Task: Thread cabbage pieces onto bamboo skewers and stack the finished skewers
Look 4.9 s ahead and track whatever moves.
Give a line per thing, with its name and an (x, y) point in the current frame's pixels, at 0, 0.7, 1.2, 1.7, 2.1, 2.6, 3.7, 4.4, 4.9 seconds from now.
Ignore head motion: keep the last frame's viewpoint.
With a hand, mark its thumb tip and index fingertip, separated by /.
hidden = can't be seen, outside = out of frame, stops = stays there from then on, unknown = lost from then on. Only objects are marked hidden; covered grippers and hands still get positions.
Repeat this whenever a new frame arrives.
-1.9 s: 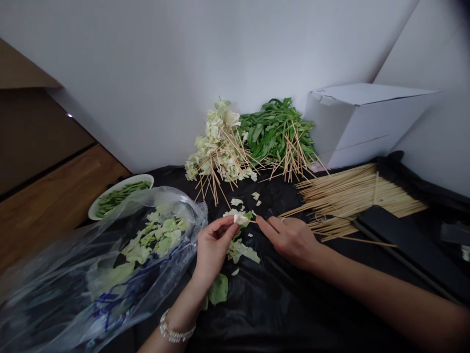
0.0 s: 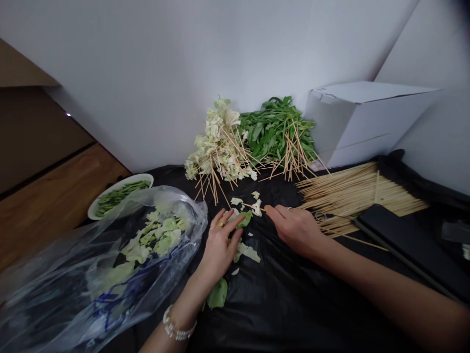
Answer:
bamboo skewer: (263, 210) (262, 213) (256, 222) (256, 222) (255, 227) (253, 229) (257, 221) (257, 221) (256, 224)
small white cabbage piece: (256, 208) (254, 210) (249, 221) (250, 221) (248, 227) (246, 230) (250, 220) stops
light green cabbage piece: (245, 219) (234, 226) (230, 224) (230, 219) (228, 219) (232, 217) (234, 217) stops
left hand: (240, 229)/(245, 218) (229, 218)/(221, 214) (226, 217)/(221, 213) (230, 218)/(228, 215) (226, 217)/(221, 214) (232, 220)/(226, 217) (234, 221)/(229, 218) (230, 219)/(229, 217) (233, 223)/(229, 218)
right hand: (275, 215)/(266, 210) (273, 218)/(264, 214) (268, 226)/(257, 221) (269, 225)/(258, 221) (267, 229)/(256, 224) (265, 232)/(253, 226) (267, 225)/(258, 220) stops

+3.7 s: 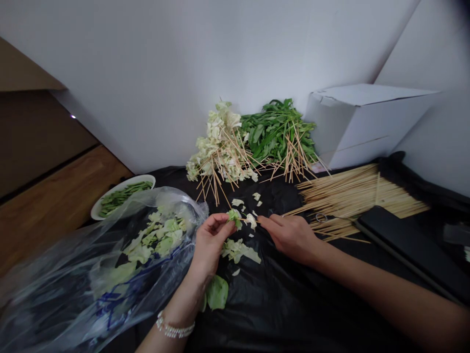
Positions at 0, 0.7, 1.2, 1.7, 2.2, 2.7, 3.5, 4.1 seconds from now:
light green cabbage piece: (235, 218) (236, 220) (235, 221) (244, 225) (245, 226) (247, 210) (247, 213) (246, 215)
left hand: (235, 221)/(230, 219) (231, 220)/(230, 218) (234, 224)/(231, 219) (241, 227)/(234, 216) (240, 226)/(235, 213) (241, 231)/(241, 225) (236, 227)/(237, 225) (227, 217)/(226, 213)

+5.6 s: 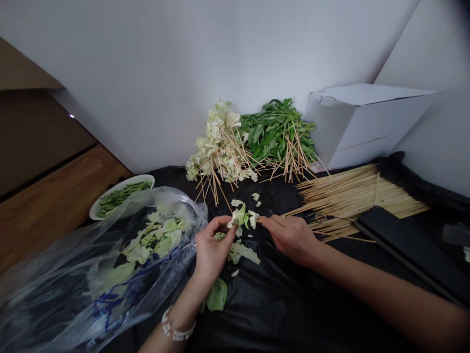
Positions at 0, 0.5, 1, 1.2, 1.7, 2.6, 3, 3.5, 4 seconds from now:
bamboo skewer: (259, 221) (259, 222) (264, 212) (265, 213) (265, 213) (264, 215) (263, 217) (263, 217) (260, 221)
light green cabbage piece: (245, 218) (245, 221) (250, 206) (251, 207) (250, 207) (249, 211) (248, 213) (248, 213) (244, 219)
ragged pale cabbage piece: (245, 253) (245, 253) (245, 253) (244, 252) (231, 236) (231, 242) (229, 240) (224, 218) (230, 221)
left hand: (235, 226)/(233, 223) (237, 228)/(237, 225) (240, 234)/(244, 234) (244, 249)/(250, 246) (229, 224)/(233, 225) (233, 231)/(235, 228) (225, 243)/(235, 227) (225, 222)/(226, 216) (235, 226)/(234, 218)
right hand: (269, 227)/(259, 221) (269, 228)/(260, 227) (273, 217)/(266, 214) (273, 217)/(265, 215) (273, 218)/(264, 215) (272, 219)/(264, 216) (271, 220)/(264, 218) (271, 221)/(263, 218) (266, 226)/(260, 221)

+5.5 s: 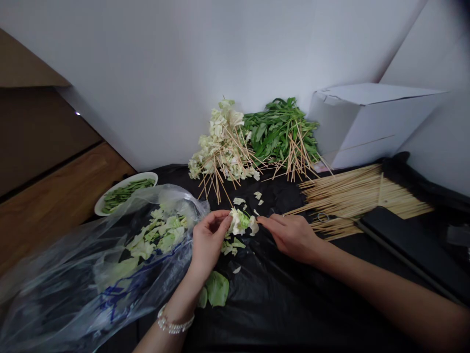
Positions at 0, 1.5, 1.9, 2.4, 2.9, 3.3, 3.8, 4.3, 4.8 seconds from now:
bamboo skewer: (259, 222) (260, 221) (258, 221) (258, 225) (261, 216) (265, 209) stops
ragged pale cabbage piece: (235, 222) (236, 222) (234, 216) (235, 221) (240, 211) (246, 205) stops
left hand: (233, 217)/(231, 214) (233, 221)/(230, 219) (235, 221)/(233, 210) (237, 223)/(233, 213) (234, 222)/(231, 210) (229, 224)/(234, 220) (235, 256)/(233, 252) (231, 247)/(228, 249) (227, 271)/(223, 266)
right hand: (270, 227)/(258, 221) (267, 226)/(260, 219) (266, 227)/(261, 225) (267, 229)/(261, 229) (269, 223)/(264, 223) (274, 215)/(267, 215) (276, 210)/(271, 209) (276, 212)/(269, 210) (276, 213)/(269, 213)

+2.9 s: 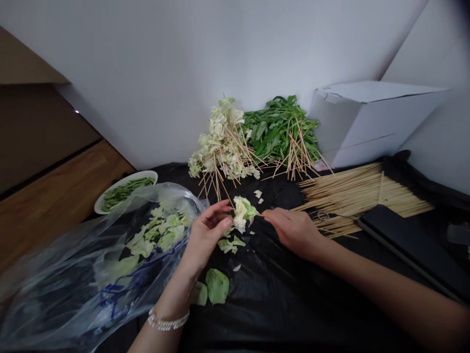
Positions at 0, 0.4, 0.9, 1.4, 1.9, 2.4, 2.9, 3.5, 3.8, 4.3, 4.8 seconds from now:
bamboo skewer: (261, 215) (265, 208) (268, 204) (267, 204) (266, 207) (263, 213) (266, 207) (268, 230) (271, 238) (271, 238) (267, 215)
ragged pale cabbage piece: (240, 210) (246, 204) (249, 200) (247, 202) (247, 203) hidden hidden hidden hidden hidden hidden
broad green cabbage leaf: (217, 285) (217, 285) (217, 285) (217, 285) (219, 279) (228, 219) (231, 218) (244, 235) (233, 241) (228, 222) (222, 219)
smaller green cabbage leaf: (200, 293) (200, 293) (200, 293) (200, 293) (200, 293) (229, 227) (235, 222) (259, 231) (262, 216) (262, 230) (262, 230)
left hand: (234, 220)/(231, 208) (229, 222)/(234, 219) (235, 254)/(233, 250) (230, 246)/(228, 248) (227, 269)/(223, 265) (222, 211)/(214, 215) (227, 215)/(223, 209) (257, 248)/(251, 224) (255, 253)/(252, 241) (234, 221)/(229, 218) (230, 220)/(228, 212)
right hand: (269, 222)/(264, 221) (274, 214)/(267, 213) (276, 209)/(271, 208) (276, 211)/(269, 209) (276, 212)/(269, 211) (272, 218)/(266, 217) (272, 212)/(269, 216) (267, 229)/(261, 226) (271, 224)/(264, 222) (270, 228)/(266, 220) (270, 218)/(271, 220)

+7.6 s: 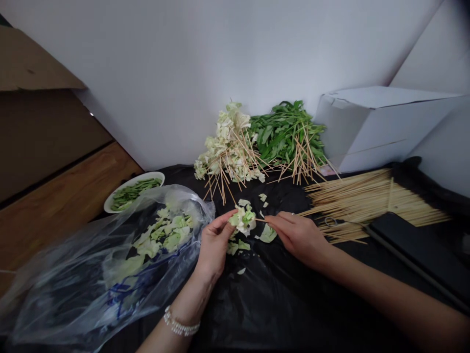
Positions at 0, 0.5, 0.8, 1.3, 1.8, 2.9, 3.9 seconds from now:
bamboo skewer: (264, 221) (273, 184) (312, 146) (312, 128) (243, 129) hidden hidden
broad green cabbage leaf: (236, 220) (229, 167) (289, 92) (292, 100) (231, 105) (235, 102) (235, 102)
left hand: (238, 220)/(236, 211) (232, 219)/(217, 200) (284, 302)/(297, 297) (279, 298)/(292, 285) (278, 300)/(292, 283) (277, 298)/(292, 282) (278, 304)/(294, 283)
right hand: (275, 225)/(266, 223) (294, 196)/(288, 199) (323, 167)/(317, 168) (319, 151)/(316, 150) (248, 145)/(245, 131) (285, 198)/(281, 198) (278, 223)/(267, 221)

